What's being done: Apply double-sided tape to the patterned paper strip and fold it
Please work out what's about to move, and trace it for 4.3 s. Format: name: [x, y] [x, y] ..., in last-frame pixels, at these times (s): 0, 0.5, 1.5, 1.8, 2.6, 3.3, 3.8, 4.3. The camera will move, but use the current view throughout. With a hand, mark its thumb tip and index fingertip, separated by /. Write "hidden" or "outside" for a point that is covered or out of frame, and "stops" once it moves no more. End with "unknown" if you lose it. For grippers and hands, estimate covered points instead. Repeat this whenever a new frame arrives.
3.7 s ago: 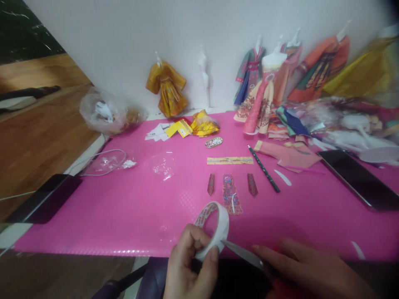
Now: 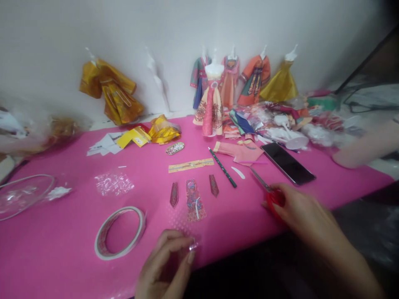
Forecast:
small white tape piece: [192, 248] [194, 245] [210, 247] hidden hidden [196, 202] stops
left hand: [190, 251]/[195, 249] [192, 251]/[191, 254] [205, 264]/[207, 255] [206, 266]/[209, 263] [195, 251]/[205, 230] [194, 241]/[202, 224] [197, 239]/[200, 225] [196, 238]/[200, 223]
right hand: [269, 199]/[270, 193] [267, 198]/[270, 191] [229, 235]/[231, 245] [221, 250]/[217, 258] [218, 229]/[223, 239] [208, 194]/[200, 206] [204, 195]/[197, 210] [203, 196]/[197, 215]

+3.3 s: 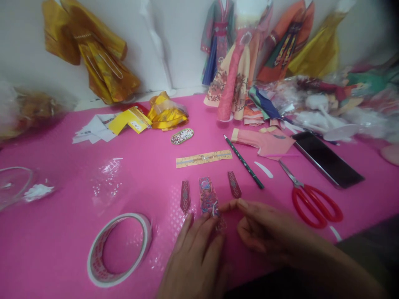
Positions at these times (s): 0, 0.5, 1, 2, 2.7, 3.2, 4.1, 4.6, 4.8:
right hand: [232, 200]/[218, 211] [227, 200]/[213, 215] [226, 203]/[215, 222] [229, 204]/[216, 218] [227, 205]/[216, 220] [225, 205]/[224, 225] [224, 204]/[227, 226] [224, 206]/[235, 234] [224, 204]/[227, 228]

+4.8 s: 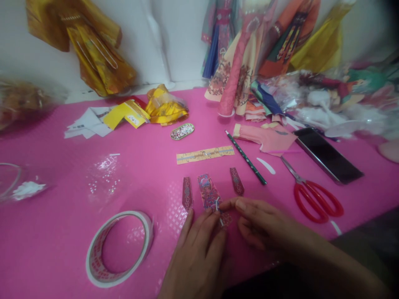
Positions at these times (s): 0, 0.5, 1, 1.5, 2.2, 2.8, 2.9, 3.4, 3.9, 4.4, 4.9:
right hand: [228, 201]/[230, 224] [228, 203]/[231, 226] [227, 203]/[232, 226] [228, 201]/[231, 223] [231, 199]/[225, 217] [230, 199]/[223, 221] [230, 198]/[221, 218] [229, 202]/[223, 216] [227, 201]/[236, 227] [226, 201]/[231, 222] [224, 201]/[230, 222]

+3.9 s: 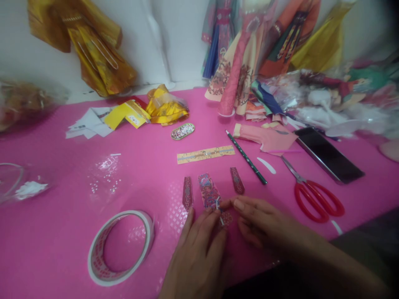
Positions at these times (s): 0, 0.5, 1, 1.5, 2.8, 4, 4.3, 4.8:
wide pink patterned paper strip: [213, 199] [213, 199] [213, 199] [213, 199] [216, 200] outside outside outside
small white tape piece: [218, 202] [218, 202] [218, 201] [218, 200] [220, 199] outside outside outside
left hand: [222, 251]/[228, 231] [223, 251]/[226, 230] [224, 248]/[228, 227] [228, 247]/[227, 223] [224, 247]/[228, 223] outside/[260, 292] outside outside
right hand: [227, 201]/[236, 227] [226, 200]/[231, 221] [225, 200]/[230, 222] [226, 200]/[235, 221] [235, 204]/[228, 208] outside outside outside

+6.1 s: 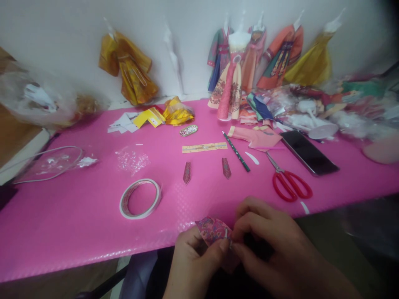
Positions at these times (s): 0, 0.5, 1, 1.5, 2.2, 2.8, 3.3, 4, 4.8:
small white tape piece: [226, 233] [228, 234] [224, 229] [225, 227] [226, 226] [227, 226] [227, 227] [224, 221] [226, 227]
left hand: [236, 239]/[234, 254] [238, 241]/[236, 258] [232, 235]/[231, 254] [233, 233]/[230, 254] [232, 234]/[228, 257] [232, 234]/[227, 258] [235, 233]/[231, 260] [231, 223]/[230, 245] [240, 238]/[237, 253]
right hand: [241, 240]/[240, 255] [243, 243]/[240, 256] [241, 237]/[242, 253] [236, 236]/[240, 254] [237, 236]/[241, 253] [237, 236]/[241, 252] [237, 235]/[243, 250] [232, 222]/[241, 237] [230, 228]/[240, 244]

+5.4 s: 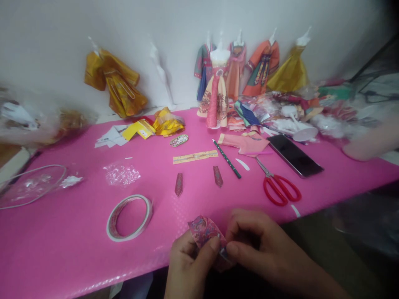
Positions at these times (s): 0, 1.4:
wide pink patterned paper strip: [211, 238] [211, 208]
small white tape piece: [218, 238] [212, 203]
left hand: [223, 237]/[223, 252] [202, 211]/[203, 195]
right hand: [223, 248]/[234, 257] [229, 203]/[221, 202]

